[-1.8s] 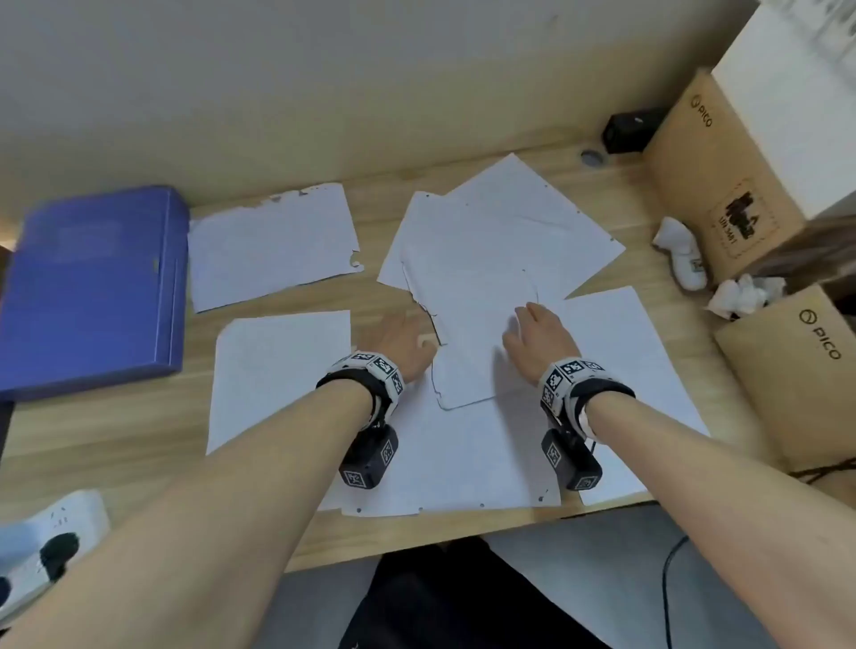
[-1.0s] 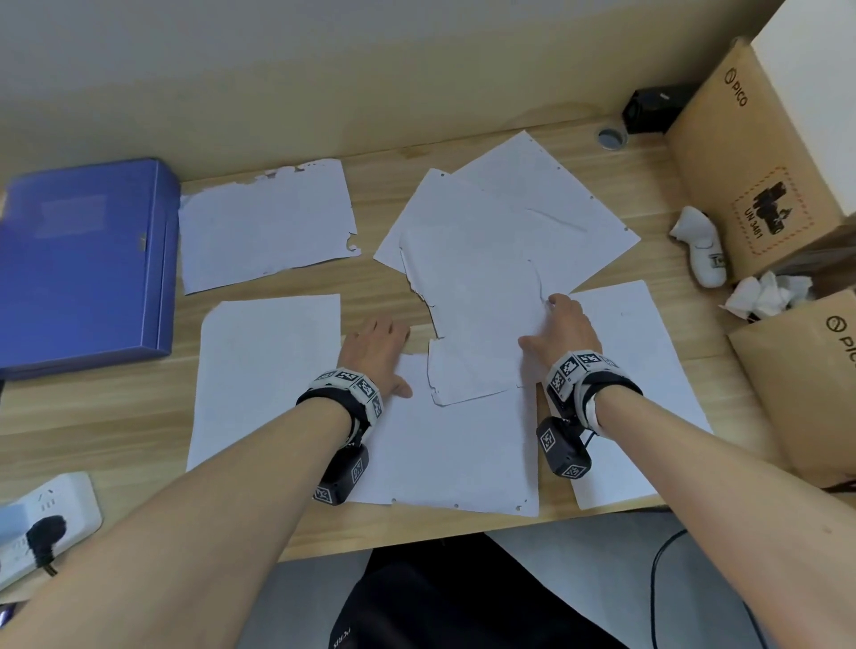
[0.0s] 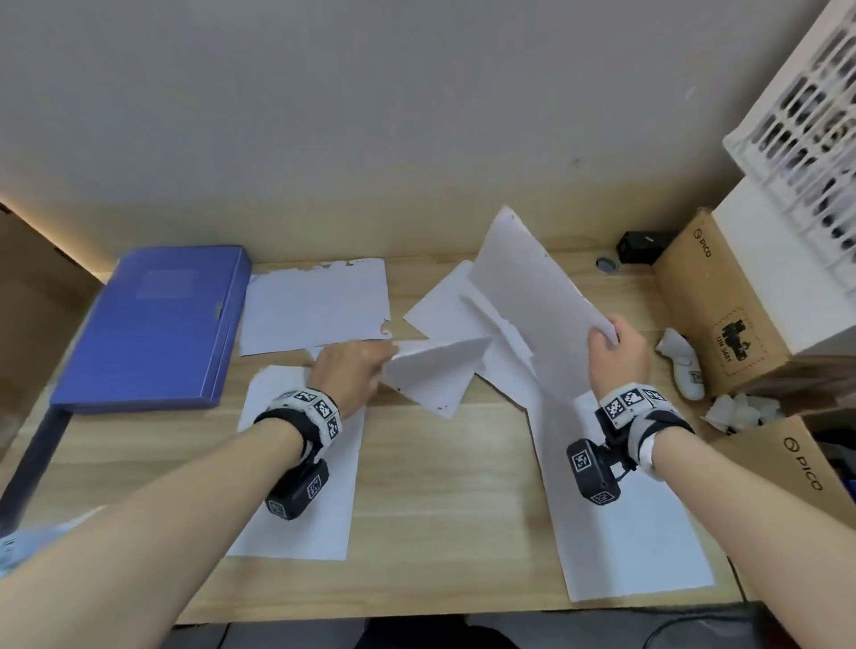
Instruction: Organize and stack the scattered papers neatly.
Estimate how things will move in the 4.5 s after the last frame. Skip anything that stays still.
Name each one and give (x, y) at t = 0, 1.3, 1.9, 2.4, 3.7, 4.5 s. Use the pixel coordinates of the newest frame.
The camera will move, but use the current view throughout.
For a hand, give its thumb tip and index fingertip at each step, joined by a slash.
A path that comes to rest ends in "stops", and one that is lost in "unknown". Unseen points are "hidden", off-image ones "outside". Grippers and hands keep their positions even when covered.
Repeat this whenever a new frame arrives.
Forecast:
torn sheet with small table: (538, 305) (488, 406) (463, 417) (430, 457) (461, 516) (461, 516)
hole-punched text sheet: (435, 372) (404, 452) (375, 443) (364, 462) (336, 425) (336, 425)
printed form sheet: (314, 495) (314, 495) (314, 495) (314, 495) (453, 388) (422, 417)
printed form sheet with grid: (622, 515) (622, 515) (622, 515) (622, 515) (606, 483) (564, 436)
left hand: (370, 365)/(392, 361) (375, 425)/(362, 398) (338, 470)/(329, 474) (351, 494)/(346, 497) (415, 451)/(429, 442) (450, 482)/(443, 456)
right hand: (601, 333)/(589, 324) (529, 413)/(546, 417) (510, 430)/(521, 447) (478, 473)/(487, 475) (625, 477)/(676, 468) (539, 412)/(551, 422)

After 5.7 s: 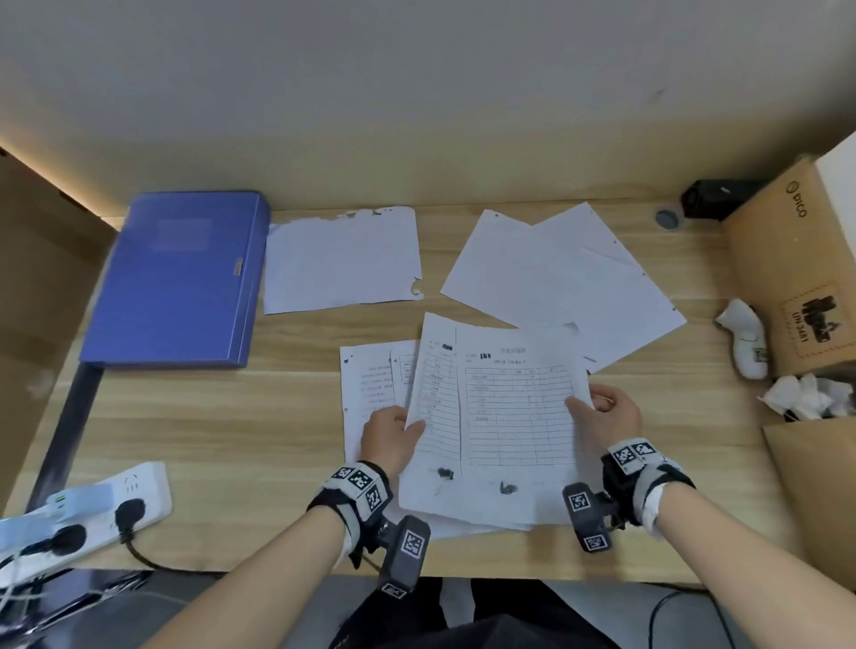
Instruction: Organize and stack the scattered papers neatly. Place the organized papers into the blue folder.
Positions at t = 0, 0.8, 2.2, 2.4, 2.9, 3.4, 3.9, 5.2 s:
printed form sheet with grid: (519, 422) (520, 415) (379, 417) (364, 408) (343, 320) (344, 337) (341, 397) (354, 374)
ragged-edged text sheet: (342, 260) (342, 260) (342, 260) (342, 260) (342, 260) (342, 260) (342, 260) (350, 243)
left hand: (421, 422)/(404, 438) (419, 450)/(427, 425) (347, 396)/(353, 398) (341, 405)/(342, 393) (330, 352)/(321, 318) (331, 347)/(326, 329) (309, 383)/(319, 376) (367, 276)/(376, 273)
right hand: (572, 401)/(586, 392) (548, 416)/(555, 407) (424, 414)/(441, 404) (407, 404)/(422, 393) (393, 351)/(397, 314) (388, 353)/(397, 327) (395, 384)/(413, 394) (564, 280)/(584, 264)

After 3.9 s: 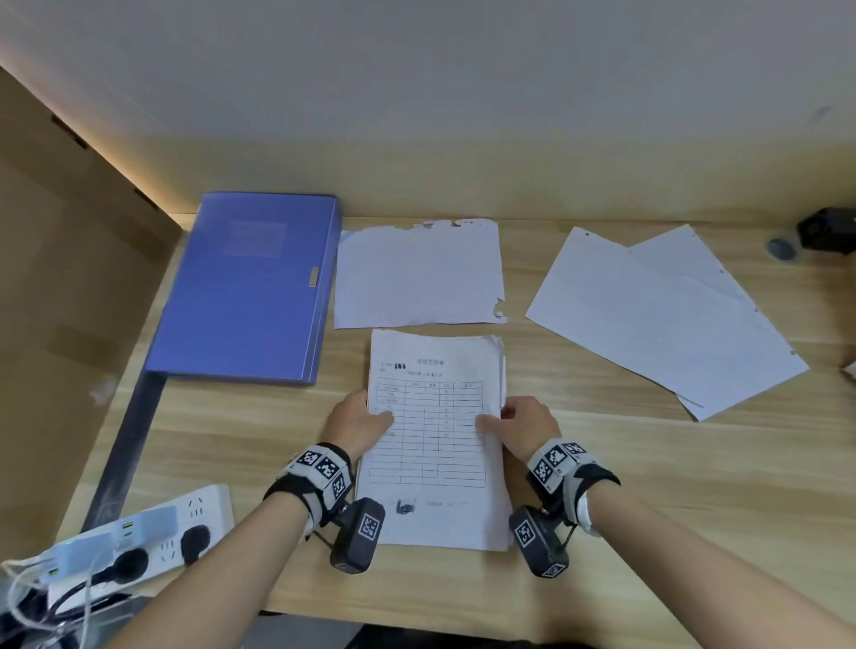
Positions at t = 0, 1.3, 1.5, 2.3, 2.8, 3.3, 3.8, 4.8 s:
printed form sheet with grid: (435, 439) (453, 415) stops
ragged-edged text sheet: (419, 274) (434, 255) (506, 238) (561, 379) (575, 421) (590, 499) hidden hidden
sheets with bold heading: (663, 316) (652, 307) (656, 306) (696, 320) (736, 290) (589, 381) (581, 446) (623, 436)
left hand: (386, 412)/(395, 404) (450, 296)/(457, 292) (501, 259)/(527, 250) (522, 331)/(537, 337) (534, 389)/(525, 370) (570, 378)/(572, 384) (521, 435)/(517, 422) (520, 398)/(530, 393)
right hand: (481, 419)/(499, 431) (665, 312)/(685, 295) (664, 313)/(700, 288) (732, 342)/(753, 351) (759, 325)/(762, 324) (614, 440)/(588, 429) (629, 427)/(644, 395) (678, 432)/(682, 433)

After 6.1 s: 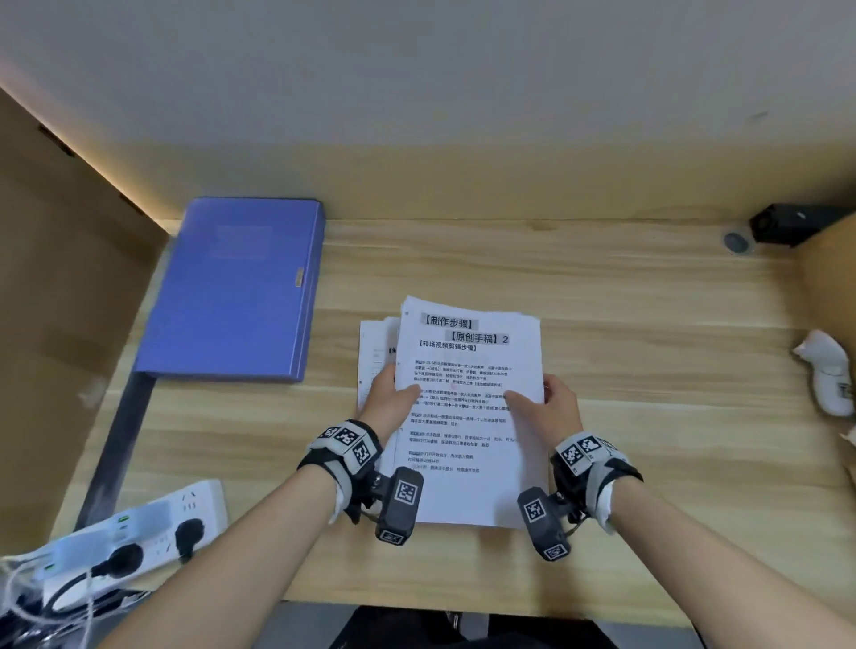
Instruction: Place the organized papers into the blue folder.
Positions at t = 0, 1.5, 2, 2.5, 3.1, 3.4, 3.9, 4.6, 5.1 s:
sheets with bold heading: (468, 408) (492, 338) (514, 355) (535, 409) (534, 411) (545, 404) stops
blue box folder: (233, 285) (233, 285) (233, 285) (233, 285) (233, 285) (233, 285) (241, 289) (300, 292) (390, 342)
left hand: (418, 390)/(423, 367) (453, 336)/(447, 309) (480, 355)/(477, 332) (492, 382)/(490, 374) (479, 366)/(465, 354) (380, 305)/(377, 290) (210, 296)/(189, 274) (246, 307)/(235, 279) (352, 373)/(333, 340)
right hand: (512, 397)/(525, 384) (536, 346)/(548, 315) (547, 368)/(551, 339) (567, 380)/(574, 373) (584, 385)/(615, 351) (494, 337)/(506, 311) (314, 305)/(331, 290) (353, 339)/(349, 309) (436, 388)/(440, 373)

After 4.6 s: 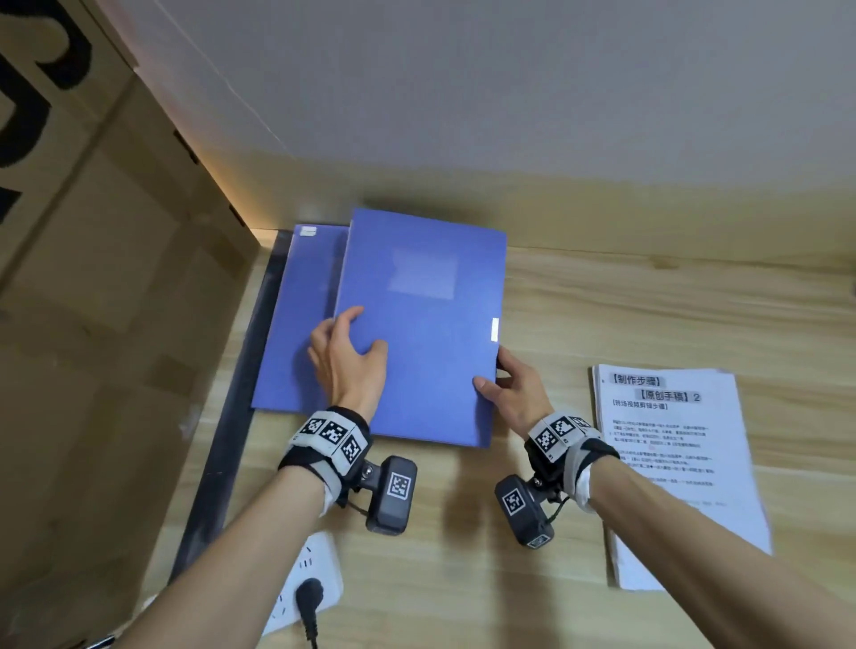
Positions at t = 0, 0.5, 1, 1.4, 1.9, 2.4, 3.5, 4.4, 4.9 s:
sheets with bold heading: (675, 462) (675, 462) (675, 462) (675, 462) (675, 462) (675, 462) (675, 462) (730, 477) (705, 400)
blue box folder: (419, 325) (507, 383) (491, 389) (494, 389) (512, 397) (451, 396) (473, 395) stops
left hand: (372, 343)/(359, 310) (480, 420)/(454, 380) (517, 433)/(496, 395) (581, 424)/(541, 433) (586, 397)/(557, 413) (387, 389)/(419, 298) (587, 434)/(582, 387) (678, 483)/(679, 449) (702, 417)/(670, 416)
right hand: (479, 382)/(476, 349) (570, 442)/(568, 423) (576, 443)/(566, 423) (633, 437)/(624, 416) (639, 426)/(624, 410) (553, 449)/(534, 424) (722, 438)/(720, 415) (822, 485)/(812, 479) (809, 403)/(803, 384)

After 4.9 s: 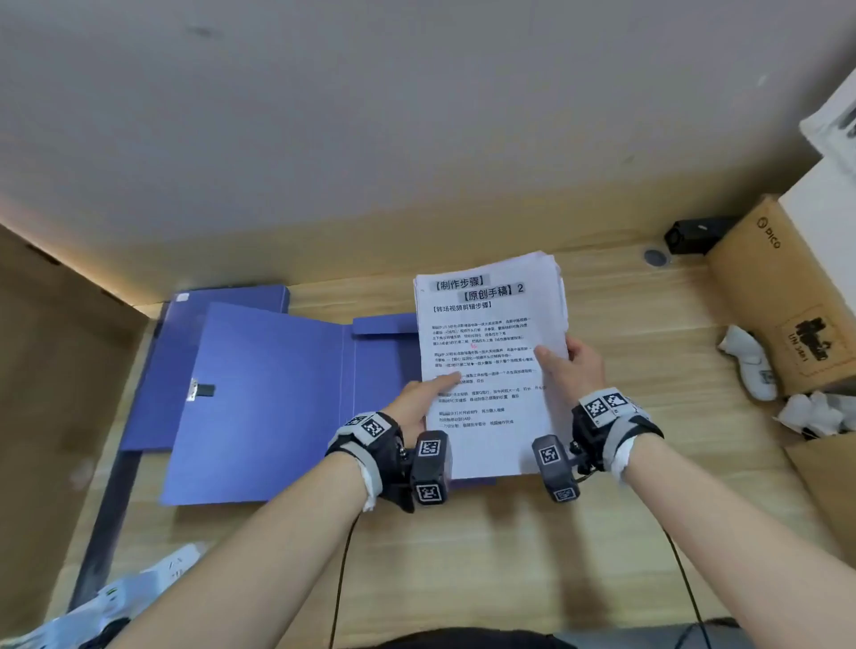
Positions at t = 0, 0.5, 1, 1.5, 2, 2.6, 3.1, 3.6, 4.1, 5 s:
sheets with bold heading: (492, 368) (379, 382) (289, 389) (328, 398) (355, 398) (396, 392) (406, 394) (413, 394) stops
blue box folder: (334, 401) (334, 401) (361, 400) (376, 397) (355, 398) (348, 401) (351, 400) (352, 396) (353, 399) (349, 403)
left hand: (464, 379)/(461, 386) (334, 396)/(339, 392) (240, 390)/(246, 403) (281, 408)/(284, 420) (313, 404)/(315, 408) (361, 405)/(361, 402) (367, 398)/(370, 390) (383, 398)/(385, 390) (390, 405)/(393, 405) (264, 383)/(235, 364)
right hand: (544, 352)/(544, 338) (433, 375)/(434, 369) (440, 379)/(430, 377) (444, 384)/(434, 379) (446, 385)/(433, 381) (441, 394)/(434, 388) (448, 387)/(439, 383) (452, 384)/(439, 382) (469, 399)/(458, 380) (465, 420)/(467, 378)

